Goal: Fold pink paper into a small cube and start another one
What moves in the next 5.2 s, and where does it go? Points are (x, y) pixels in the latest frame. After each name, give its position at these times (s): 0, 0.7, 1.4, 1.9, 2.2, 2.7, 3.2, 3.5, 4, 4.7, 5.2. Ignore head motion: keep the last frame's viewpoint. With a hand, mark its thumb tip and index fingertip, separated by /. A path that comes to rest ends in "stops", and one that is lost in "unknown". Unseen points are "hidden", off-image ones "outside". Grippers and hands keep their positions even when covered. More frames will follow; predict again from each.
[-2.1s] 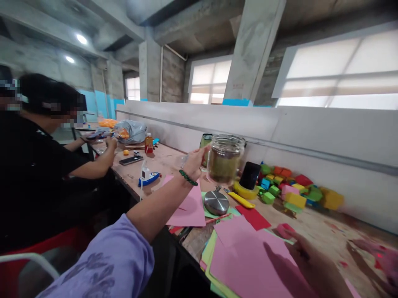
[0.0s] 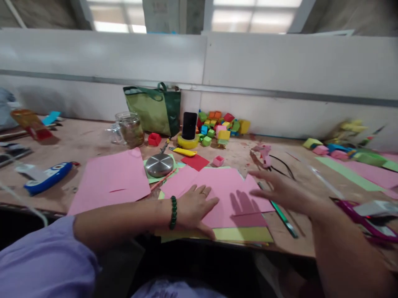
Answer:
square pink origami paper: (223, 190) (221, 186) (228, 201) (226, 197) (224, 186) (221, 185) (217, 191) (219, 183) (214, 185) (215, 187) (212, 187)
left hand: (216, 241)/(218, 200) (227, 229)/(224, 204) (203, 206)/(208, 202) (211, 200)/(212, 203) (205, 188)/(208, 191) (202, 187)/(205, 185) (204, 193)/(204, 164) (200, 182)/(205, 179) (210, 210)/(209, 206) (192, 213)/(190, 212) (186, 212)/(180, 214)
right hand: (251, 191)/(248, 174) (240, 218)/(229, 206) (233, 187)/(240, 186) (222, 188)/(222, 187) (233, 199)/(224, 180) (227, 191)/(226, 170) (239, 205)/(227, 190) (233, 189)/(226, 180) (217, 198)/(220, 200) (236, 199)/(246, 200) (226, 184)/(229, 179)

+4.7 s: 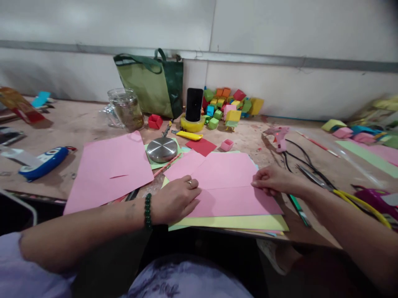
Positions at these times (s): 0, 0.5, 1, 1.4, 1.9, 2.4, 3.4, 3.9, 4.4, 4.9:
square pink origami paper: (225, 174) (221, 173) (222, 175) (220, 176) (215, 204) (225, 195) (229, 193) (231, 171) (227, 178) (226, 181)
left hand: (200, 201)/(198, 200) (194, 201)/(187, 202) (201, 192)/(201, 172) (202, 191)/(211, 165) (196, 193)/(205, 180) (212, 219)/(217, 199) (207, 195)/(212, 194) (233, 167)/(224, 151) (233, 168)/(213, 170) (232, 163)/(214, 172)
right hand: (248, 186)/(259, 188) (237, 171)/(240, 165) (233, 170)/(240, 176) (250, 188)/(228, 184) (237, 215)/(223, 207) (252, 209)/(238, 207) (224, 182)/(230, 175) (237, 171)/(246, 173) (230, 167)/(238, 177) (228, 170)/(239, 179)

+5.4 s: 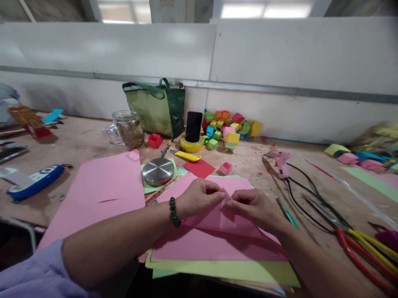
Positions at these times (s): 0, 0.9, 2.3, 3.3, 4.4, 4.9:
left hand: (227, 195)/(218, 205) (227, 190)/(214, 201) (212, 232)/(215, 237) (212, 239)/(210, 237) (169, 243)/(185, 233) (166, 238)/(182, 233)
right hand: (224, 203)/(235, 214) (234, 210)/(247, 220) (234, 237)/(223, 239) (264, 251)/(248, 247) (270, 252)/(248, 243) (284, 258)/(261, 246)

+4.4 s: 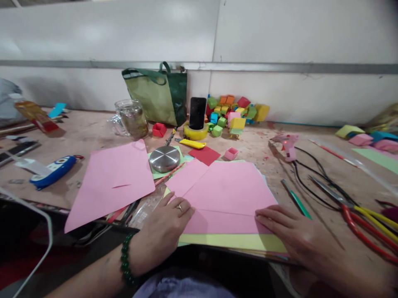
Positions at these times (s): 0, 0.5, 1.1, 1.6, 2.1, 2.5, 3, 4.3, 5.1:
square pink origami paper: (224, 195) (228, 195) (219, 195) (231, 193) (245, 181) (245, 186) (251, 186) (255, 190) (255, 189)
left hand: (180, 222)/(194, 213) (177, 217)/(192, 213) (175, 214)/(181, 219) (204, 189)/(203, 164) (228, 163)/(225, 174) (220, 164)/(221, 176) (222, 170)/(221, 179) (223, 170)/(222, 181) (219, 168)/(216, 178)
right hand: (275, 227)/(254, 220) (288, 232)/(267, 223) (237, 190)/(239, 176) (240, 187)/(250, 189) (256, 172)/(262, 181) (254, 173)/(265, 184) (260, 171)/(265, 181) stops

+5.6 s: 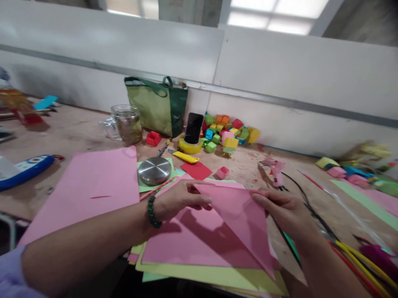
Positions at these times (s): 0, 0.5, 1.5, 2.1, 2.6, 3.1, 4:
square pink origami paper: (243, 216) (235, 218) (215, 217) (218, 217) (211, 220) (214, 226) (208, 215)
left hand: (214, 201)/(213, 198) (214, 197)/(209, 201) (216, 279)/(221, 233) (209, 286)/(218, 240) (205, 283)/(212, 236) (204, 282)/(210, 236) (201, 253)/(194, 214)
right hand: (252, 197)/(253, 206) (243, 197)/(246, 208) (221, 200)/(230, 214) (227, 203)/(227, 199) (227, 242)/(215, 242) (256, 281)/(239, 276) (229, 245)/(212, 241)

